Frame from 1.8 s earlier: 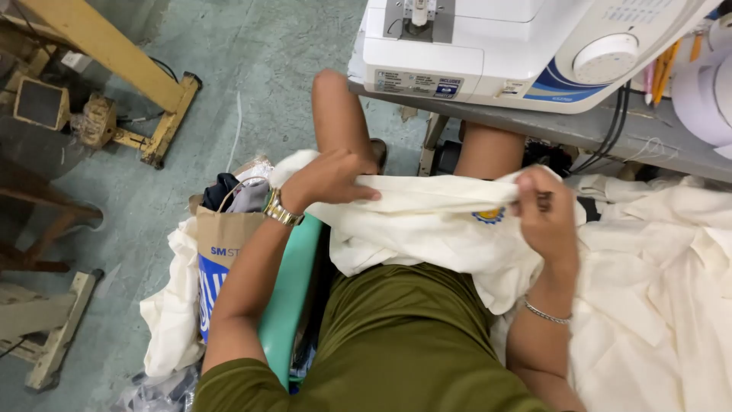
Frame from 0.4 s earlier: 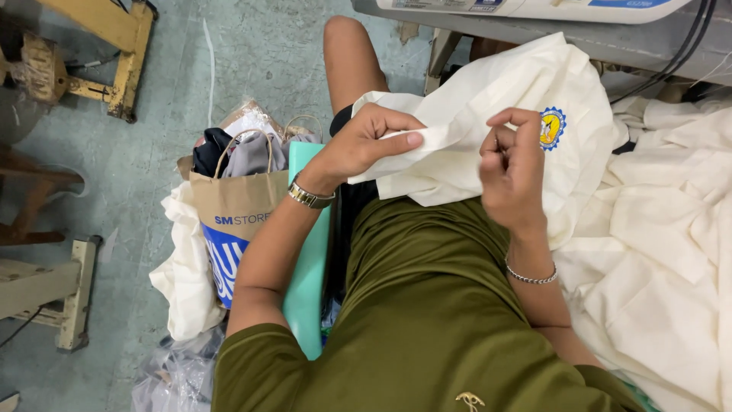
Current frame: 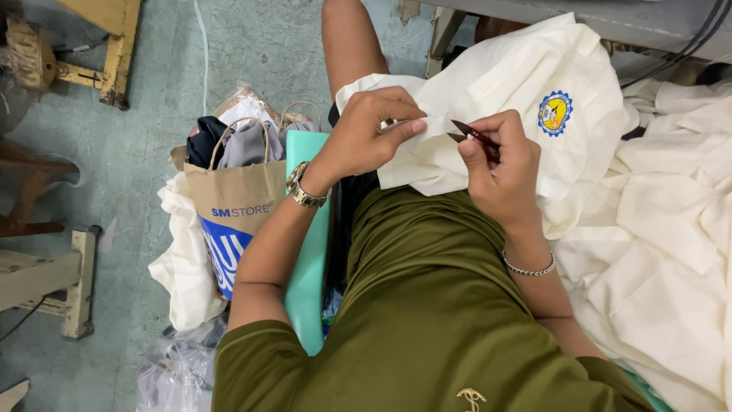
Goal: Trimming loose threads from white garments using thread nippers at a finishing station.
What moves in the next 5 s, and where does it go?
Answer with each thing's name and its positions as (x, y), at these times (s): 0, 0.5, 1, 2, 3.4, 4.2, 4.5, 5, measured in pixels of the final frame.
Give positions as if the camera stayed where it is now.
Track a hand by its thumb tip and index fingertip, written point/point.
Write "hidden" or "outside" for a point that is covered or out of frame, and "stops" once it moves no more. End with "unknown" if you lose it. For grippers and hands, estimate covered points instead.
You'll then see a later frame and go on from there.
red-handled thread nippers: (478, 137) (467, 134) (463, 134) (459, 133) (445, 135) (457, 137) (454, 136) (451, 142)
left hand: (423, 119)/(435, 120) (420, 106)/(431, 105) (415, 114)/(421, 120) (415, 108)/(402, 117) (405, 115)/(409, 122) (416, 107)/(410, 118) (418, 112)/(416, 120) (414, 112)/(408, 121)
right hand: (463, 136)/(473, 130) (450, 132)/(463, 128) (446, 133)/(463, 127) (442, 133)/(461, 128) (432, 135)/(451, 134) (442, 133)/(457, 136) (440, 132)/(456, 135) (408, 153)/(441, 120)

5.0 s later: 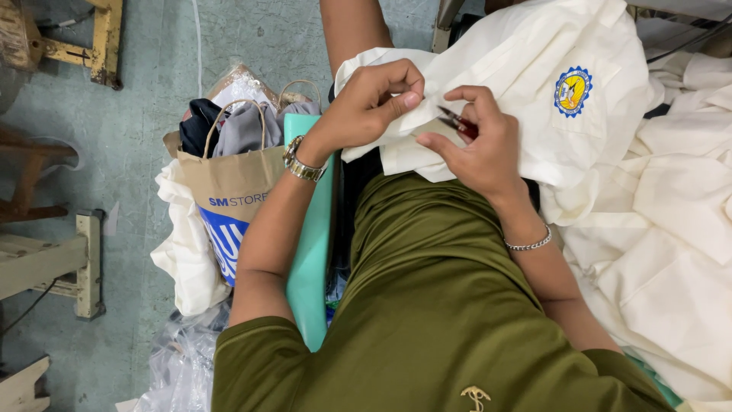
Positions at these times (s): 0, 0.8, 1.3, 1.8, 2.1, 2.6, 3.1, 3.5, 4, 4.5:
white shirt with blue and yellow logo: (515, 82) (512, 85) (509, 85) (509, 86) (510, 85) (514, 83) (514, 83) (514, 87) (505, 103) (501, 98)
red-handled thread nippers: (461, 125) (458, 136) (464, 122) (467, 115) (467, 105) (478, 111) (472, 111) (467, 117) (428, 164) (461, 146)
left hand: (421, 92)/(415, 103) (431, 104)/(439, 111) (434, 89)/(434, 95) (424, 77)/(427, 82) (429, 81)/(429, 89) (430, 80)/(427, 91) (424, 73)/(427, 89) (419, 68)/(429, 70) (446, 101)/(402, 117) (426, 103)/(448, 68)
right hand: (415, 137)/(450, 100) (439, 157)/(448, 111) (448, 125)/(461, 115) (450, 117)/(464, 112) (451, 106)/(469, 106) (465, 106)/(474, 110) (459, 105)/(472, 113) (447, 115)/(465, 117) (403, 154)/(417, 158) (430, 146)/(451, 134)

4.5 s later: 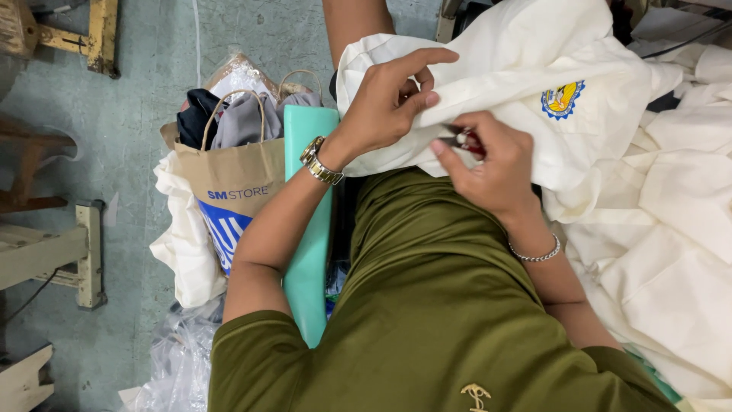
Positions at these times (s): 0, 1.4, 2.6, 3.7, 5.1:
white shirt with blue and yellow logo: (509, 92) (514, 76) (512, 82) (516, 94) (524, 88)
red-handled thread nippers: (467, 141) (497, 115) (502, 125) (473, 160) (507, 130)
left hand: (431, 96)/(455, 59) (458, 93)/(458, 102) (454, 78)/(449, 87) (467, 113)/(469, 107) (459, 93)/(459, 104)
right hand: (435, 141)/(456, 128) (484, 109)/(502, 112) (480, 115)/(497, 122) (439, 162)/(455, 149) (485, 124)/(510, 123)

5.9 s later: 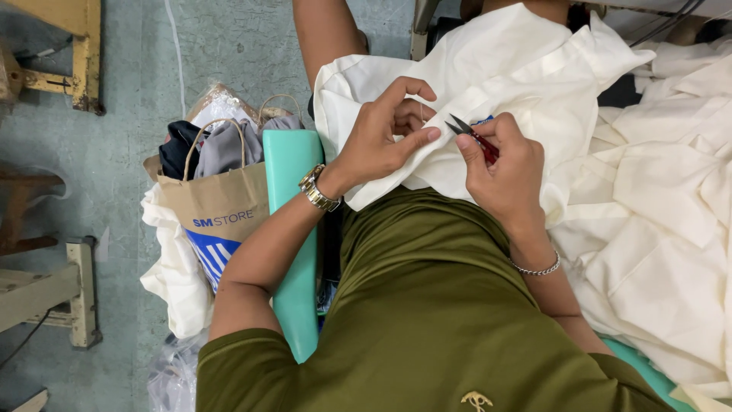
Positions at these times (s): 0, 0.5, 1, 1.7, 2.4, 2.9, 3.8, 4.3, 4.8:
white shirt with blue and yellow logo: (483, 97) (479, 95) (476, 96) (475, 114) (471, 105) (477, 104) (480, 104) (479, 106) (474, 123)
red-handled thread nippers: (477, 138) (479, 135) (469, 138) (423, 180) (476, 140) (478, 141) (483, 140) (477, 141) (428, 194)
left hand: (435, 128)/(429, 97) (435, 125)/(424, 97) (435, 131)/(428, 103) (427, 132)/(433, 101) (430, 115)/(427, 122) (433, 118)/(431, 126) (433, 134)/(439, 105) (435, 143)/(442, 112) (427, 134)/(429, 121)
right hand: (463, 131)/(478, 135) (463, 131)/(477, 134) (455, 134)/(468, 139) (411, 170)/(417, 171) (463, 135)/(470, 144) (464, 133)/(471, 147) (476, 129)/(472, 147) (467, 130)/(466, 147) (412, 183)/(417, 192)

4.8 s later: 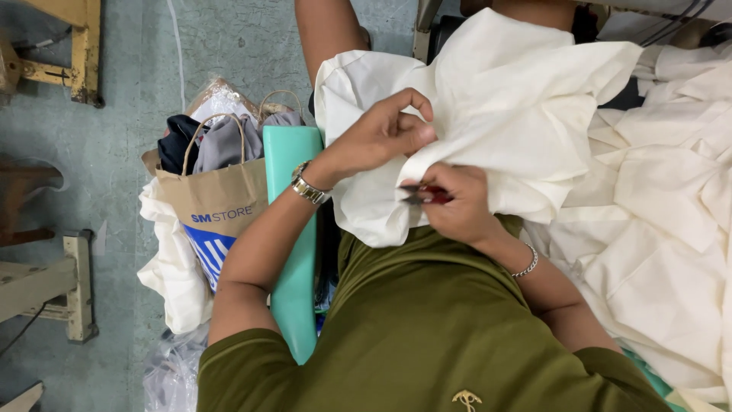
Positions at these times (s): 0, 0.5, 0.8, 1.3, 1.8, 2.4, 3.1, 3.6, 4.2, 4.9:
white shirt with blue and yellow logo: (475, 124) (469, 122) (469, 116) (466, 116) (469, 117) (467, 114) (464, 118) (464, 114) (467, 116) (460, 111)
red-handled thread nippers: (428, 195) (459, 184) (472, 157) (465, 155) (484, 155) (501, 145) (521, 122) (510, 120) (580, 114) (484, 134)
left hand: (428, 134)/(430, 121) (434, 145)/(443, 129) (431, 124)/(432, 125) (429, 125)/(429, 128) (435, 143)/(435, 110) (435, 149)/(441, 114) (397, 181)/(450, 167) (432, 139)/(452, 143) (436, 134)/(448, 132) (434, 130)/(440, 119)
right hand: (412, 183)/(417, 193) (433, 199)/(446, 177) (456, 152)/(461, 157) (453, 144)/(456, 158) (471, 145)/(471, 160) (494, 137)/(487, 154) (491, 119)/(507, 128) (457, 127)/(498, 127) (550, 122)/(555, 131) (465, 143)/(481, 133)

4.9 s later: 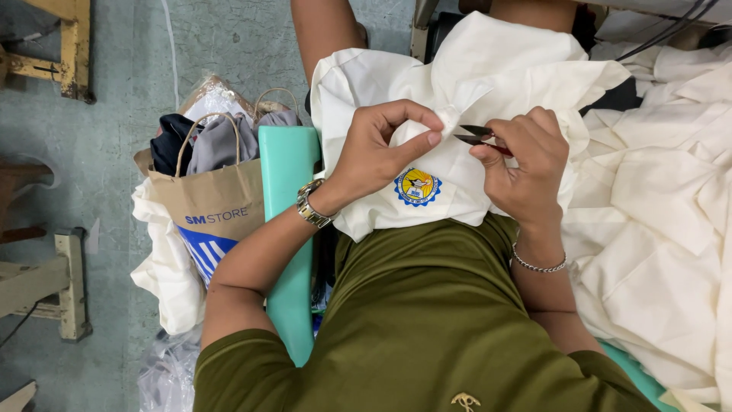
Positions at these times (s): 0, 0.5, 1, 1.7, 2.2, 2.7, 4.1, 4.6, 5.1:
white shirt with blue and yellow logo: (463, 114) (457, 116) (457, 117) (460, 115) (458, 116) (460, 112) (417, 112) (295, 112) (478, 145)
red-handled thread nippers: (486, 138) (473, 138) (475, 138) (481, 140) (497, 134) (520, 137) (532, 149) hidden hidden
left hand: (436, 134)/(442, 123) (435, 139)/(441, 127) (439, 144)/(439, 129) (439, 148)/(433, 136) (436, 140)/(429, 130) (458, 178)/(463, 175) (283, 95)/(230, 130) unknown
right hand: (468, 148)/(483, 136) (458, 141)/(473, 139) (459, 144)/(474, 139) (462, 146)/(477, 139) (480, 141)/(490, 142) (484, 140)/(503, 154) (513, 136)/(532, 141) (611, 112)/(616, 116) outside

